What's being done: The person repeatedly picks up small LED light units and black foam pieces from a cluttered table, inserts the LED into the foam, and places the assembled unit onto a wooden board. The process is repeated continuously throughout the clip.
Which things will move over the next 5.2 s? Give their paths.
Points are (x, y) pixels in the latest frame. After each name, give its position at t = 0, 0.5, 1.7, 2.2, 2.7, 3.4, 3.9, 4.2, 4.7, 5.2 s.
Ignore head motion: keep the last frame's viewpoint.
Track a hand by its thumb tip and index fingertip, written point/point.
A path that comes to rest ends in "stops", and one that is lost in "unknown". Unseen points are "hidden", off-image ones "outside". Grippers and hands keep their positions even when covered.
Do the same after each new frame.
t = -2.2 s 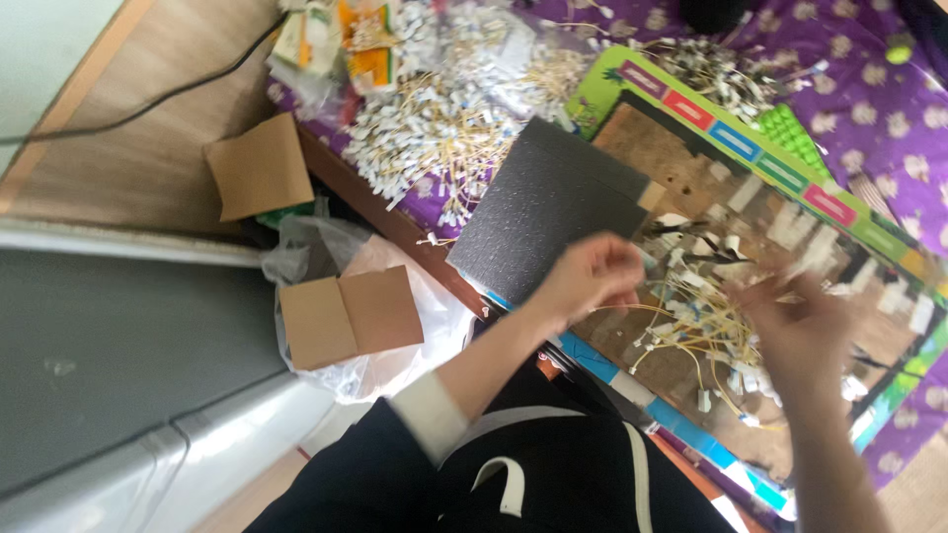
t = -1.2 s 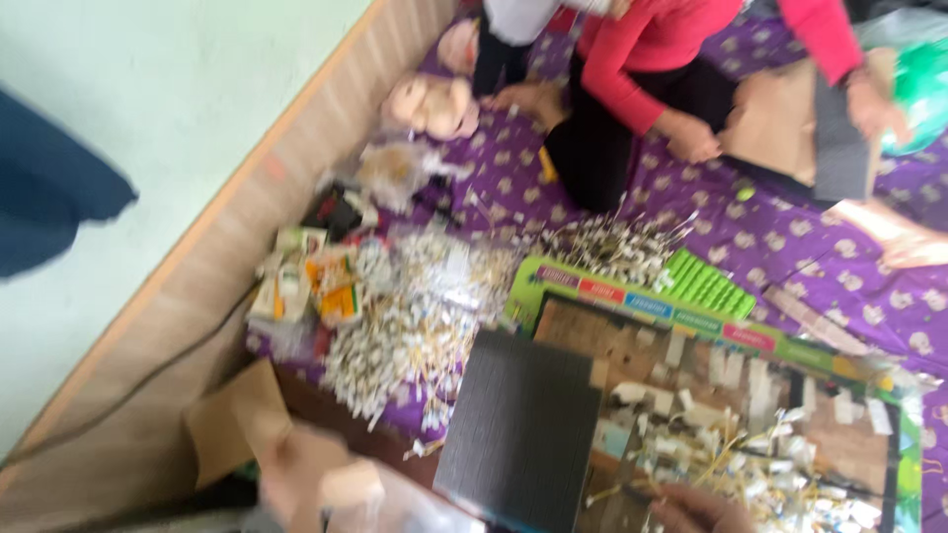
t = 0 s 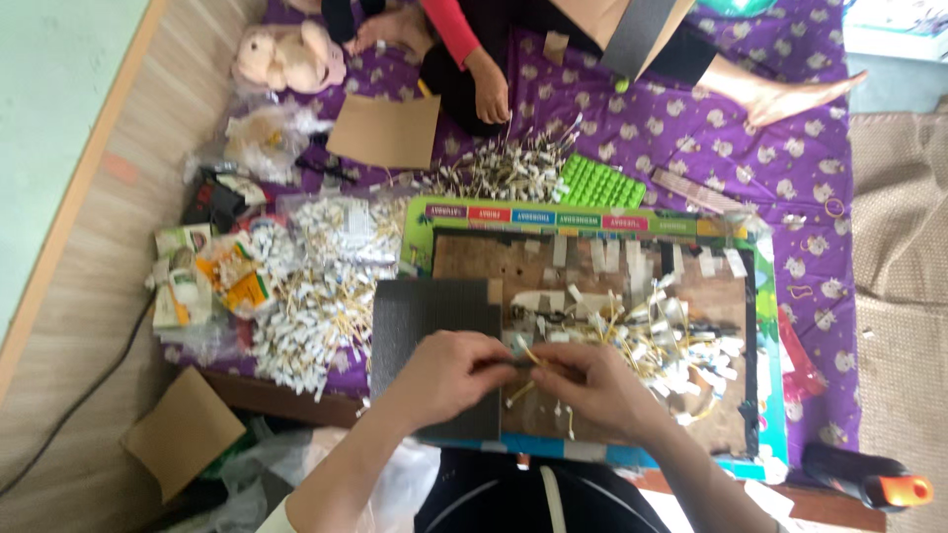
yellow wire with white connectors: (533, 360) (518, 306) (538, 306) (535, 308) (534, 310) (535, 310) (545, 303) (546, 326) (549, 332) (553, 343)
small black foam piece: (511, 361) (491, 347) (535, 317) (539, 320) (535, 316) (535, 315) (532, 309) (534, 323) (537, 322) (547, 342)
left hand: (507, 380)/(508, 366) (488, 360)/(489, 358) (532, 326)/(537, 334) (535, 326)/(537, 340) (531, 323)/(534, 336) (531, 320)/(534, 331) (512, 310)/(542, 351) (508, 293)/(544, 321) (516, 306)/(537, 291) (546, 358)/(559, 317)
right hand: (543, 378)/(538, 351) (532, 314)/(535, 310) (550, 316)/(543, 292) (548, 316)/(547, 301) (549, 317)/(548, 301) (550, 320)/(549, 306) (560, 309)/(559, 304) (557, 335)/(558, 330) (560, 342)/(562, 333) (563, 341)/(558, 349)

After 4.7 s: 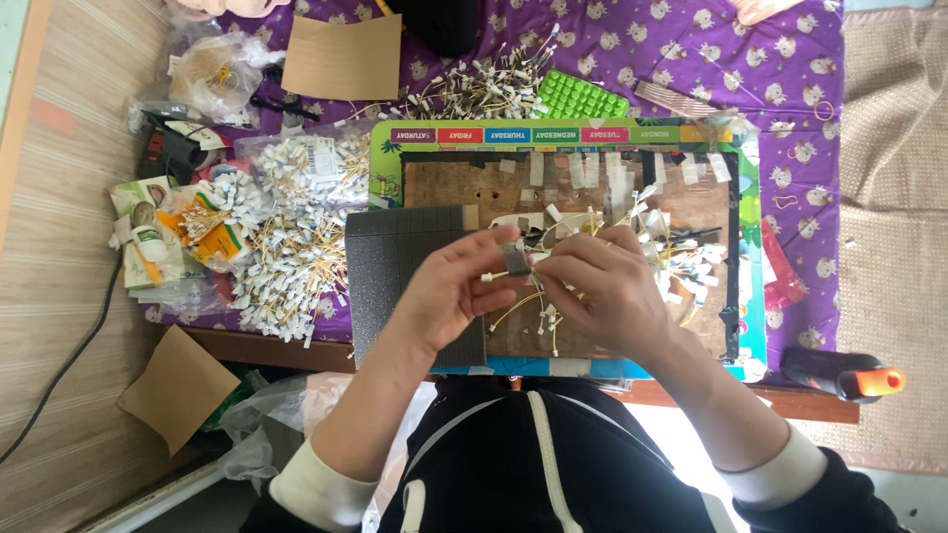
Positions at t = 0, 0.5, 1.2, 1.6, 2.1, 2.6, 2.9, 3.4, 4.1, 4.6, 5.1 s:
yellow wire with white connectors: (529, 269) (534, 281) (488, 173) stops
small black foam piece: (515, 261) (526, 281) (463, 184) stops
yellow wire with white connectors: hidden hidden (513, 318) (522, 231) (520, 235) (522, 237) (523, 240) (531, 246) (537, 246) hidden hidden
small black foam piece: hidden hidden hidden (475, 226) (498, 258) (514, 249) (519, 239) (519, 244) (527, 243) hidden hidden
left hand: (493, 246)/(515, 228) (527, 297)/(538, 253) (471, 241)/(472, 222) (473, 260)/(476, 235) (489, 269)/(479, 264) (510, 262)/(501, 260) (512, 244)/(501, 255) (493, 220)/(524, 235) (525, 262)/(526, 199) (511, 224)/(521, 205) (472, 275)/(473, 249)
right hand: (540, 279)/(541, 270) (544, 278)/(540, 287) (531, 319)/(517, 307) (536, 244)/(536, 236) (533, 247)/(532, 217) (531, 248)/(531, 229) (532, 244)/(532, 230) (540, 254)/(539, 243) (553, 253)/(554, 255) (568, 248)/(567, 238) (547, 322)/(534, 312)

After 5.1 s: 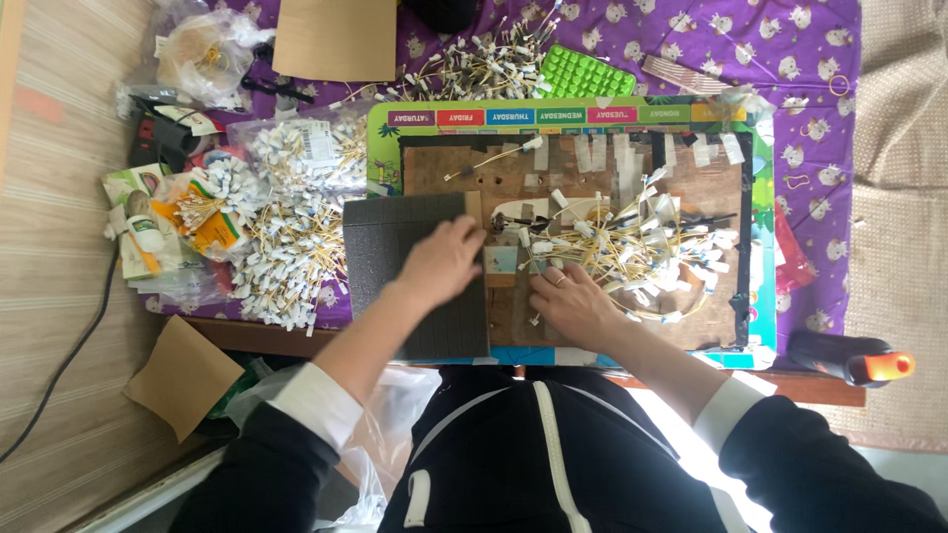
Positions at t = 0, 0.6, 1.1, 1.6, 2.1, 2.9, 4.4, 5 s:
yellow wire with white connectors: (545, 306) (543, 306) (531, 245) (500, 223) (524, 223) (526, 227) (535, 250) (475, 138)
small black foam piece: hidden (474, 243) (453, 240) (463, 238) (524, 244) (525, 219) (532, 247) hidden
left hand: (476, 263)/(477, 236) (475, 280)/(473, 251) (463, 253)/(444, 247) (462, 251)/(452, 247) (516, 258)/(510, 258) (519, 230)/(515, 247) (539, 267)/(547, 219) (471, 194)/(476, 174)
right hand: (552, 311)/(539, 301) (546, 313)/(534, 300) (534, 251)/(519, 232) (512, 223)/(512, 218) (539, 229)/(539, 209) (539, 232)/(540, 224) (555, 248)/(557, 269) (542, 317)/(527, 301)

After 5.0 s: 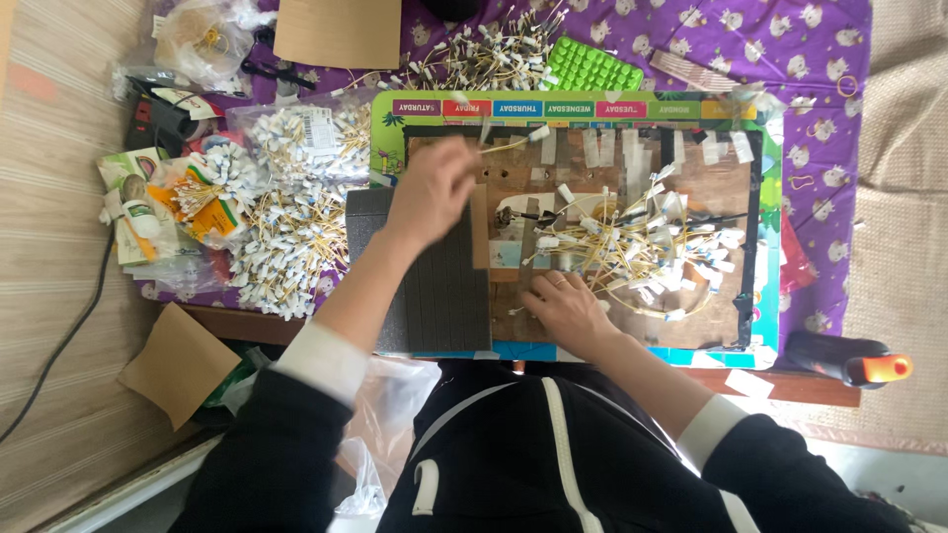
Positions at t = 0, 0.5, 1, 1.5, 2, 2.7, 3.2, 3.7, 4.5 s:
yellow wire with white connectors: (533, 303) (518, 216) (527, 218) (531, 221) (535, 222) (538, 242) (537, 240) (545, 238) hidden
small black foam piece: hidden (480, 272) (524, 240) (525, 230) (526, 227) (531, 242) (529, 238) (538, 238) hidden
left hand: (472, 189)/(477, 169) (479, 292)/(483, 276) (515, 254)/(508, 250) (517, 243)/(514, 245) (519, 242)/(516, 244) (489, 214)/(530, 238) (533, 250)/(537, 224) (520, 236)/(531, 194) (479, 158)/(481, 132)
right hand: (541, 313)/(526, 297) (530, 221)/(527, 207) (543, 230)/(526, 190) (545, 230)/(538, 173) (547, 229)/(539, 201) (551, 223)/(554, 218) (548, 242)/(549, 238) (556, 246)/(555, 254) (556, 282)/(548, 265)

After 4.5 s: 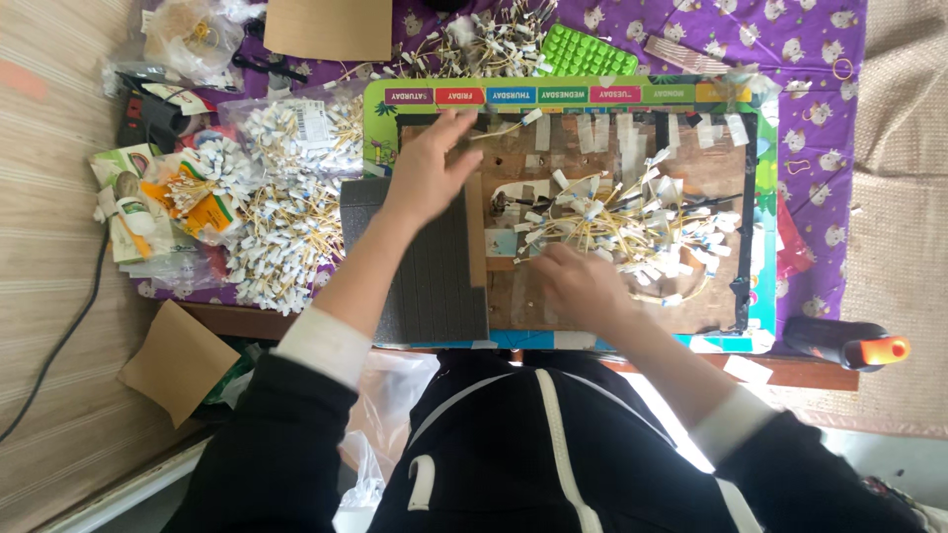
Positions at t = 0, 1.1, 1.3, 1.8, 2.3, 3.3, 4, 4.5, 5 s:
yellow wire with white connectors: (530, 258) (525, 204) (526, 206) (524, 207) (531, 209) (528, 225) (533, 228) hidden hidden
small black foam piece: hidden (521, 234) (518, 218) (518, 213) (519, 202) (518, 227) (524, 228) hidden hidden
left hand: (471, 149)/(472, 122) (510, 250)/(504, 247) (510, 235)/(506, 233) (517, 219)/(508, 228) (474, 193)/(526, 214) (511, 209)/(521, 192) (525, 243)/(538, 215) (495, 144)/(500, 130) (473, 315)/(484, 295)
right hand: (551, 273)/(543, 256) (538, 213)/(534, 188) (538, 214)/(535, 193) (537, 216)/(534, 198) (545, 214)/(545, 207) (537, 232)/(532, 222) (547, 226)/(544, 234) (591, 211)/(584, 204) (604, 265)/(578, 255)

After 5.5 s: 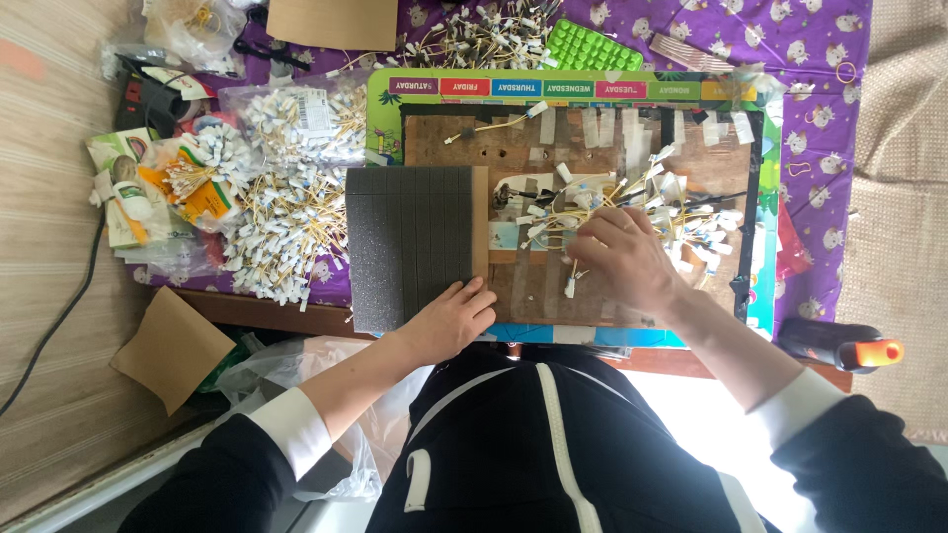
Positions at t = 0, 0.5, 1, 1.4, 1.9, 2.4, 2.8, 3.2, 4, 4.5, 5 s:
yellow wire with white connectors: (575, 259) (505, 186) (517, 186) (514, 194) (534, 200) (534, 200) (540, 204) (543, 221) (543, 220) (547, 226) (549, 230)
small black foam piece: (480, 301) (476, 299) (472, 195) (475, 203) (528, 209) (527, 205) (528, 207) (531, 219) (531, 218) (538, 226) (540, 228)
left hand: (473, 322)/(480, 317) (494, 308)/(485, 291) (458, 215)/(457, 197) (468, 218)/(467, 210) (525, 217)/(519, 223) (527, 208)/(519, 221) (507, 210)/(515, 235) (497, 186)/(535, 209) (506, 215)/(519, 180) (520, 229)/(529, 187) (541, 247)/(548, 197)
right hand: (587, 252)/(570, 244) (516, 189)/(508, 178) (520, 189)/(526, 180) (527, 197)/(520, 193) (548, 206)/(546, 181) (547, 205)/(546, 185) (547, 198)/(550, 194) (555, 226)/(553, 219) (550, 227)/(554, 226) (552, 229)/(558, 232) (563, 229)/(560, 239)

